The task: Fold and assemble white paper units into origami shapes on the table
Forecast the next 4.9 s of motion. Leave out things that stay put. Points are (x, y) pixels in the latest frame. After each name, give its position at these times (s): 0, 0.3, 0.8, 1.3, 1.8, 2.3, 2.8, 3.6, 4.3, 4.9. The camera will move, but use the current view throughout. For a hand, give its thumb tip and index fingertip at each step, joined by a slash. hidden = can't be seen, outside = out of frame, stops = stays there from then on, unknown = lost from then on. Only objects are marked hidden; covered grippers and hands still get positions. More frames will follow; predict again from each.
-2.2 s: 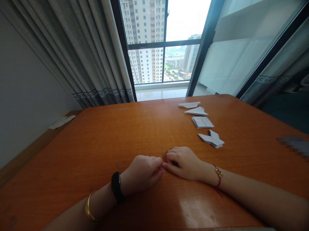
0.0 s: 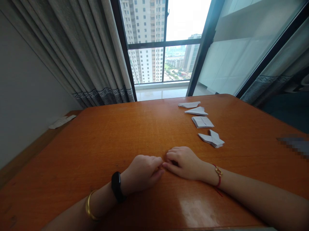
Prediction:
triangular folded paper stack: (197, 112) (197, 112) (197, 112) (197, 112) (197, 112) (197, 112) (197, 112) (197, 112) (190, 112) (167, 142)
right hand: (164, 165)/(171, 166) (164, 164)/(171, 165) (164, 165)/(171, 166) (164, 165)/(171, 166) (164, 165)/(171, 166) (164, 165)/(171, 166) (164, 165)/(171, 166) (164, 165)/(171, 166) (186, 109)/(193, 100) (176, 123)/(173, 119)

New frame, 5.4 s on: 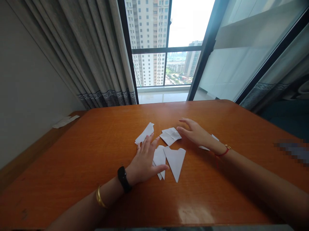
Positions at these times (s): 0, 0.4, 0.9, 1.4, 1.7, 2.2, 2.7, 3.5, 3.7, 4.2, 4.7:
long tapered folded paper stack: (144, 133) (144, 133) (144, 133) (144, 133) (144, 133) (144, 125) stops
single triangular folded paper: (175, 162) (175, 162) (175, 162) (175, 162) (175, 162) (175, 162) (172, 161) (155, 134) (155, 134) hidden hidden
square folded paper stack: (170, 135) (163, 135) (161, 134) (161, 134) (160, 135) (161, 133) (160, 139) stops
pronged folded paper stack: (211, 142) (211, 142) (210, 143) (162, 142) (154, 140) (147, 133) (148, 131) (139, 135) stops
left hand: (168, 167)/(159, 139) (164, 160)/(162, 141) (160, 154)/(157, 134) (161, 154)/(146, 130) (156, 153)/(151, 137) (142, 134)/(142, 128) (152, 151)/(150, 132) (154, 167)/(154, 143) (154, 160)/(150, 146) (139, 130)/(129, 119) (152, 168)/(150, 136)
right hand: (178, 129)/(178, 121) (165, 136)/(166, 133) (204, 141)/(209, 136) (169, 127)/(168, 118) (164, 140)/(163, 129) (168, 135)/(164, 128) (175, 169)/(170, 150) (168, 129)/(170, 127) (168, 132)/(168, 132) (162, 148)/(163, 147) (162, 152)/(160, 146)

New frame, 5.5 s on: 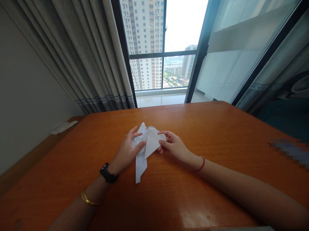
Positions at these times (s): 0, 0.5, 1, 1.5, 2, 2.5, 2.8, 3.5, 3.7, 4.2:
long tapered folded paper stack: (141, 128) (141, 128) (143, 127) (137, 125) (94, 127) (93, 133) stops
triangular folded paper stack: (153, 141) (146, 142) (147, 141) (150, 133) (111, 124) (105, 129) stops
left hand: (145, 141)/(138, 128) (137, 137)/(132, 128) (147, 158)/(146, 134) (152, 140)/(150, 130) (116, 124)/(110, 120) (156, 156)/(155, 158) (153, 158)/(147, 165) (155, 165)/(147, 171) (155, 167)/(148, 173) (155, 168)/(149, 173)
right hand: (158, 141)/(158, 135) (156, 143)/(157, 132) (160, 143)/(158, 137) (164, 135)/(162, 132) (160, 143)/(157, 142) (171, 152)/(173, 157) (174, 148)/(177, 154) (173, 151)/(176, 156) stops

